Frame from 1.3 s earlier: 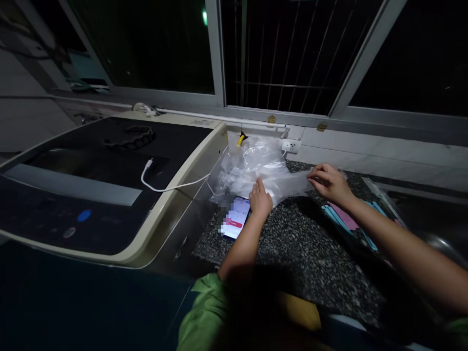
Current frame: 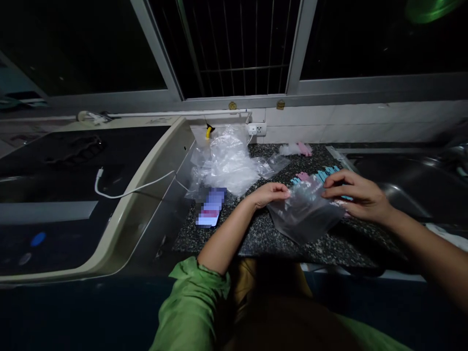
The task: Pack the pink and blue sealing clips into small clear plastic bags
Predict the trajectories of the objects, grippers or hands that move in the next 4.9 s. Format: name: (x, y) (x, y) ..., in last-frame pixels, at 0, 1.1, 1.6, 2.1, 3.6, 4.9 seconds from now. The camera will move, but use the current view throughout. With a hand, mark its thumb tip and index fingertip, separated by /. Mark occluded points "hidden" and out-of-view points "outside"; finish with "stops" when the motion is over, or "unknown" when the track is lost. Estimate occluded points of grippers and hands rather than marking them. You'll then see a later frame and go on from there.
small clear plastic bag: (305, 212) (266, 190) (274, 179) (282, 213) (280, 215) (280, 216)
left hand: (295, 196)/(290, 197) (244, 191)/(244, 194) (256, 189)/(251, 190) (259, 226)/(259, 229) (259, 223)/(258, 229) (265, 231)/(268, 222)
right hand: (328, 199)/(321, 200) (281, 199)/(283, 199) (294, 181)/(297, 183) (306, 227)/(308, 231) (302, 220)/(304, 226) (291, 232)/(290, 229)

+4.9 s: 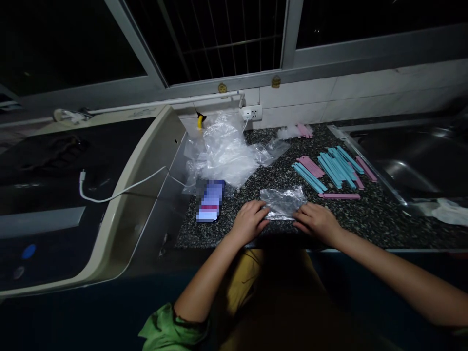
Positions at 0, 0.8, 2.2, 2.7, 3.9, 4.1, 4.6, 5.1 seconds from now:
small clear plastic bag: (283, 204) (279, 202) (263, 204) (257, 200) (261, 196) (262, 196) (274, 189) (277, 191)
left hand: (267, 221)/(271, 210) (260, 210)/(263, 211) (247, 187)/(245, 190) (244, 180)/(242, 184) (245, 189)/(251, 189) (247, 190)/(254, 191) (271, 188)/(272, 185) (267, 191)/(262, 196)
right hand: (295, 219)/(294, 216) (303, 209)/(302, 209) (269, 182)/(274, 187) (268, 193)/(273, 196) (275, 180)/(275, 187) (273, 185)/(276, 187) (280, 184)/(279, 186) (284, 177)/(284, 179)

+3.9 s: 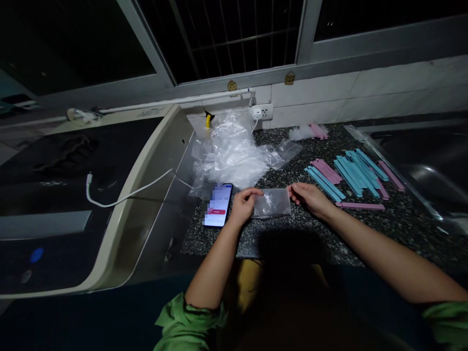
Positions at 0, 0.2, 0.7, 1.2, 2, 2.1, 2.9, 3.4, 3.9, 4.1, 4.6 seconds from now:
small clear plastic bag: (272, 203) (273, 203) (288, 196) (290, 199) (280, 207) (279, 203) (272, 199) (274, 203) (280, 212) (286, 202) (282, 213)
left hand: (255, 195)/(262, 195) (257, 196)/(265, 197) (284, 195)/(285, 191) (278, 197)/(273, 203) (279, 189)/(280, 194) (274, 187)/(275, 192) (263, 178)/(262, 186) (270, 181)/(266, 191) (281, 192)/(278, 199) (284, 193)/(279, 203) (283, 192)/(281, 196)
right hand: (289, 187)/(287, 193) (287, 192)/(289, 194) (295, 191)/(294, 194) (300, 184)/(299, 186) (285, 194)/(287, 195) (286, 192)/(287, 195) (278, 201)/(281, 206) (286, 191)/(289, 196) (284, 193)/(286, 198) (292, 186)/(293, 190) (287, 192)/(287, 196)

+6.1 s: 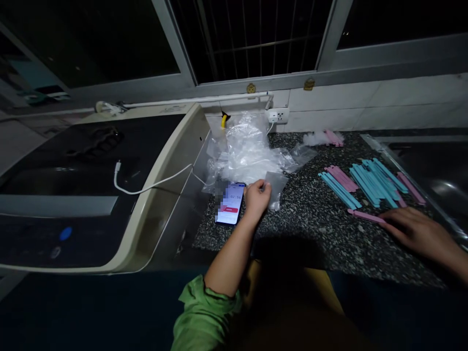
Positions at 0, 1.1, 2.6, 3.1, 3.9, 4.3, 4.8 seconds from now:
small clear plastic bag: (275, 190) (283, 196) (289, 207) (284, 203) (284, 206) stops
pink sealing clip: (368, 216) (293, 178) (294, 185) (291, 186) (289, 187) stops
left hand: (268, 184)/(270, 188) (278, 186)/(278, 188) (293, 194)/(290, 189) (278, 186)/(281, 186) (281, 182)/(284, 189) stops
right hand: (381, 223)/(377, 221) (301, 186)/(297, 183) (296, 192)/(294, 188) (298, 192)/(294, 188) (296, 193)/(292, 189) stops

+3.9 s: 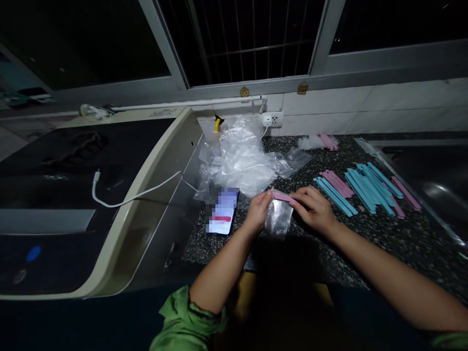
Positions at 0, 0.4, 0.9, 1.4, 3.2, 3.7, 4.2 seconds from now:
small clear plastic bag: (279, 215) (278, 215) (278, 216) (278, 216) (277, 212) (266, 209) (264, 208)
left hand: (275, 190)/(278, 196) (273, 190)/(276, 197) (273, 188)/(276, 196) (273, 188)/(275, 196) (268, 185)/(272, 195) (255, 184)/(257, 197) (252, 182)/(256, 194)
right hand: (291, 201)/(286, 197) (290, 201)/(285, 196) (291, 202)/(285, 196) (291, 201)/(285, 197) (296, 197)/(293, 193) (298, 195)/(295, 192) (301, 192)/(300, 190)

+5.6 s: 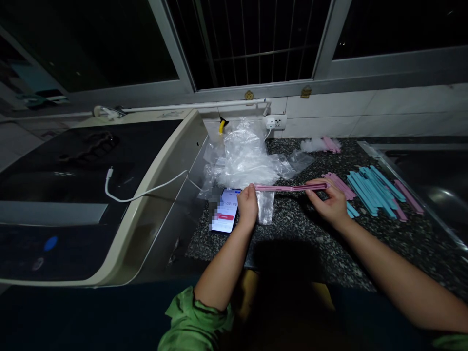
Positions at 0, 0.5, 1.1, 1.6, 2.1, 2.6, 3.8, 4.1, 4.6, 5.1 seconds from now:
small clear plastic bag: (265, 206) (265, 206) (266, 205) (270, 208) (273, 208) (282, 205) (281, 207) stops
pink sealing clip: (291, 188) (294, 185) (296, 185) (301, 190) (303, 192) (309, 186) (301, 195) (300, 196) stops
left hand: (252, 182)/(256, 194) (251, 182)/(256, 194) (252, 182)/(258, 191) (258, 183)/(263, 192) (266, 185)/(268, 191) (280, 196)/(276, 188) (280, 196)/(277, 196) (278, 193)/(275, 200) stops
right hand: (306, 189)/(305, 187) (310, 186)/(309, 182) (312, 185)/(309, 181) (299, 192)/(299, 186) (299, 193)/(298, 192) (304, 186)/(306, 186) (295, 195)/(295, 194) (294, 196)/(295, 194) (298, 195)/(299, 191) (297, 197)/(300, 195)

